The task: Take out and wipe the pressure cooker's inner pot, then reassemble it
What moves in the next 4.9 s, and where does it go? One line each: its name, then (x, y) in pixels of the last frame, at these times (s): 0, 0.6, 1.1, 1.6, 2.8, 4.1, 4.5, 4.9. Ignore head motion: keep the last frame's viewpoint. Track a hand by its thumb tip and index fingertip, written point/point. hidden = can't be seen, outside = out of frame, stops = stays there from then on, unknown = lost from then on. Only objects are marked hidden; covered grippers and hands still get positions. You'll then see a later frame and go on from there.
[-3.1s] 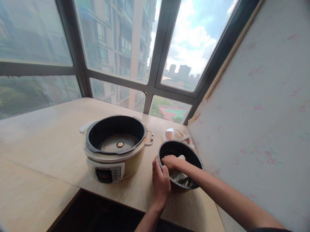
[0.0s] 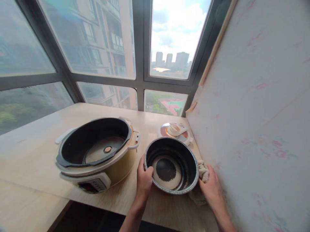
black inner pot: (171, 166) (171, 167) (182, 165) (185, 148) (92, 127) (110, 141) stops
cream and gold pressure cooker body: (98, 155) (98, 155) (98, 155) (98, 155) (98, 155) (98, 155) (98, 155) (103, 162)
left hand: (151, 170)/(151, 154) (151, 164)/(147, 152) (162, 169)/(150, 147) (157, 165)/(125, 114) (25, 139)/(37, 115) (66, 154)/(63, 142) (45, 152)/(53, 143) unknown
right hand: (196, 171)/(204, 163) (193, 167)/(196, 156) (201, 171)/(212, 155) (228, 152)/(268, 129) (106, 121)/(116, 103) (125, 139)/(124, 122) (119, 134)/(126, 122) (131, 135)/(139, 130)

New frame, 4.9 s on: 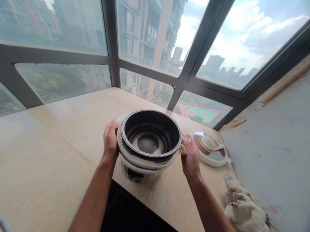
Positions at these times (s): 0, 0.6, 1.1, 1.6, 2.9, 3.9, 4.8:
black inner pot: (151, 135) (164, 139) (164, 139) (163, 139) (165, 137) (165, 137) hidden
cream and gold pressure cooker body: (147, 153) (168, 153) (169, 152) (169, 150) (169, 154) (167, 161) (163, 166)
white and red pressure cooker lid: (211, 148) (211, 148) (211, 148) (211, 148) (212, 137) (191, 130) (175, 135)
right hand: (184, 137)/(185, 133) (205, 142)/(206, 136) (206, 146)/(207, 137) (206, 146)/(204, 137) (216, 126)/(218, 128) (191, 110)/(197, 109) (174, 116)/(179, 114)

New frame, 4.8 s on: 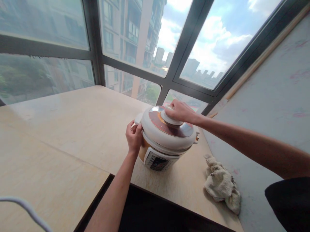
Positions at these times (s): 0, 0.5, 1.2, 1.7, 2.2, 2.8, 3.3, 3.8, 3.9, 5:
cream and gold pressure cooker body: (161, 153) (162, 153) (162, 152) (162, 152) (161, 152) (162, 152) (161, 152) (162, 153) (162, 152) (191, 169)
white and red pressure cooker lid: (168, 127) (168, 128) (167, 129) (167, 129) (167, 129) (167, 129) (167, 129) (168, 128) (168, 128) (193, 143)
left hand: (141, 124)/(136, 120) (140, 124)/(137, 122) (138, 123)/(140, 122) (139, 112)/(139, 115) (142, 114)/(141, 111) (145, 114)/(143, 112) (144, 114)/(143, 113) (144, 114)/(142, 113) (144, 114)/(142, 113) (167, 130)/(165, 128)
right hand: (166, 111)/(170, 109) (166, 112)/(171, 111) (166, 113)/(170, 111) (166, 113)/(167, 110) (166, 113)/(168, 113) (168, 116)/(166, 113) (168, 116)/(168, 115) (184, 115)/(180, 107) (190, 116)/(187, 109) unknown

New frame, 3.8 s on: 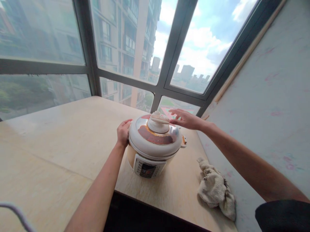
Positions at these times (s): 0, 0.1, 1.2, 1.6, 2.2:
cream and gold pressure cooker body: (151, 159) (151, 159) (178, 174) (201, 178) (206, 178)
white and red pressure cooker lid: (155, 134) (155, 134) (181, 148) (204, 153) (208, 153)
left hand: (132, 122)/(132, 121) (132, 122)/(131, 121) (154, 136)/(153, 135) (178, 138)/(176, 137) (182, 137)/(180, 135)
right hand: (169, 121)/(167, 113) (174, 121)/(174, 114) unknown

